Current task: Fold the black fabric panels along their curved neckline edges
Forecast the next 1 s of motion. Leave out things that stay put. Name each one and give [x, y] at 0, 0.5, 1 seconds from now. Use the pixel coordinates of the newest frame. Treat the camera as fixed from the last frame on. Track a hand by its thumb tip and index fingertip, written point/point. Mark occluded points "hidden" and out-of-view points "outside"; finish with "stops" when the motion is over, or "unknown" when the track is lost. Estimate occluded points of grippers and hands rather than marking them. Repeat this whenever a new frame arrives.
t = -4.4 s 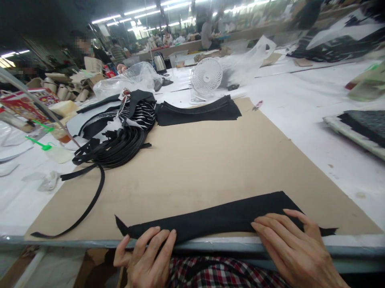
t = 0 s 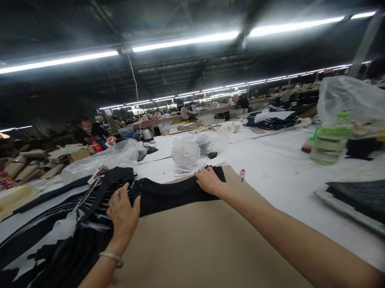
black fabric neckline panel: [174, 194] [205, 188] [205, 188]
white board with layered black panels: [358, 204] [358, 204] outside
right hand: [196, 184]/[196, 178] outside unknown

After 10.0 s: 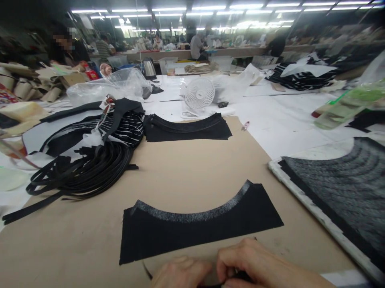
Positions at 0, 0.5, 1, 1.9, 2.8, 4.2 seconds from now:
narrow black fabric strip: [211, 285] [206, 260] [203, 221] [204, 218] [203, 217] [208, 217]
left hand: outside [192, 258]/[193, 270] [192, 218]/[193, 224] [193, 216]/[196, 221] [194, 215]/[196, 220] [199, 233]/[218, 217]
right hand: [235, 285]/outside [224, 257]/[224, 267] [216, 215]/[219, 224] [215, 212]/[219, 220] [216, 212]/[218, 218] [243, 204]/[247, 209]

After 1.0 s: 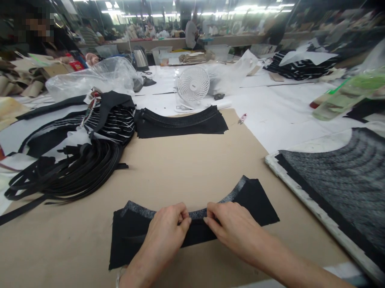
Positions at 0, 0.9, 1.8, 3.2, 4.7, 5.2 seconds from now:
black fabric neckline panel: [196, 230] [197, 229] [197, 230] [192, 224] [220, 219] [222, 218]
narrow black fabric strip: [197, 222] [198, 218] [198, 217] [202, 217] [219, 212] [218, 211]
left hand: [186, 219]/[186, 225] [187, 216]/[190, 221] [188, 215]/[190, 220] [193, 233]/[213, 216] unknown
right hand: [210, 215]/[213, 224] [210, 211]/[213, 219] [210, 211]/[212, 218] [239, 202]/[242, 208] [249, 187]/[244, 182] [249, 187]/[243, 176]

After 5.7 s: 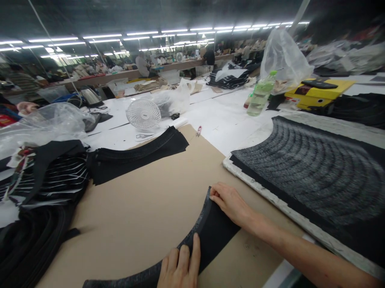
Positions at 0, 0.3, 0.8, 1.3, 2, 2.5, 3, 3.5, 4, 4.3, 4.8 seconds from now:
black fabric neckline panel: [192, 250] [173, 276] [169, 277] [173, 272] [175, 273] [176, 274] [177, 270] [177, 270] [176, 271] [175, 272] [172, 274]
narrow black fabric strip: [186, 246] [168, 263] [158, 272] [159, 270] [163, 266] [166, 264] [167, 262] [168, 262] [167, 263] [167, 263] [163, 267]
left hand: [181, 256]/[194, 235] [191, 263]/[195, 236] outside outside outside outside outside outside outside outside outside/[93, 276]
right hand: [213, 195]/[214, 199] [204, 202]/[203, 203] [179, 274]/[164, 272] [183, 273]/[163, 272] outside outside outside outside outside outside outside

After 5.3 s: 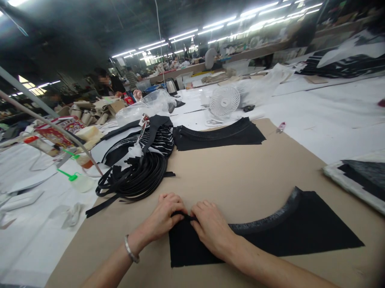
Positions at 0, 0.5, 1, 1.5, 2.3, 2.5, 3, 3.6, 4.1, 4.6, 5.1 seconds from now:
left hand: [183, 215]/[187, 219] [181, 216]/[189, 215] [175, 216]/[189, 215] [171, 224]/[187, 215] [166, 231]/[180, 216] [166, 231]/[181, 215] [166, 231]/[180, 215] [164, 234]/[178, 219] [163, 236]/[179, 220] [162, 239]/[178, 223] [163, 237]/[177, 224]
right hand: [195, 221]/[193, 221] [200, 224]/[192, 224] [200, 234]/[189, 223] [202, 231]/[189, 220] [194, 226]/[182, 217] [195, 226]/[181, 216] [194, 224]/[178, 213] [193, 224]/[176, 210] [192, 233]/[176, 212] [194, 229]/[177, 205] [190, 232]/[183, 211]

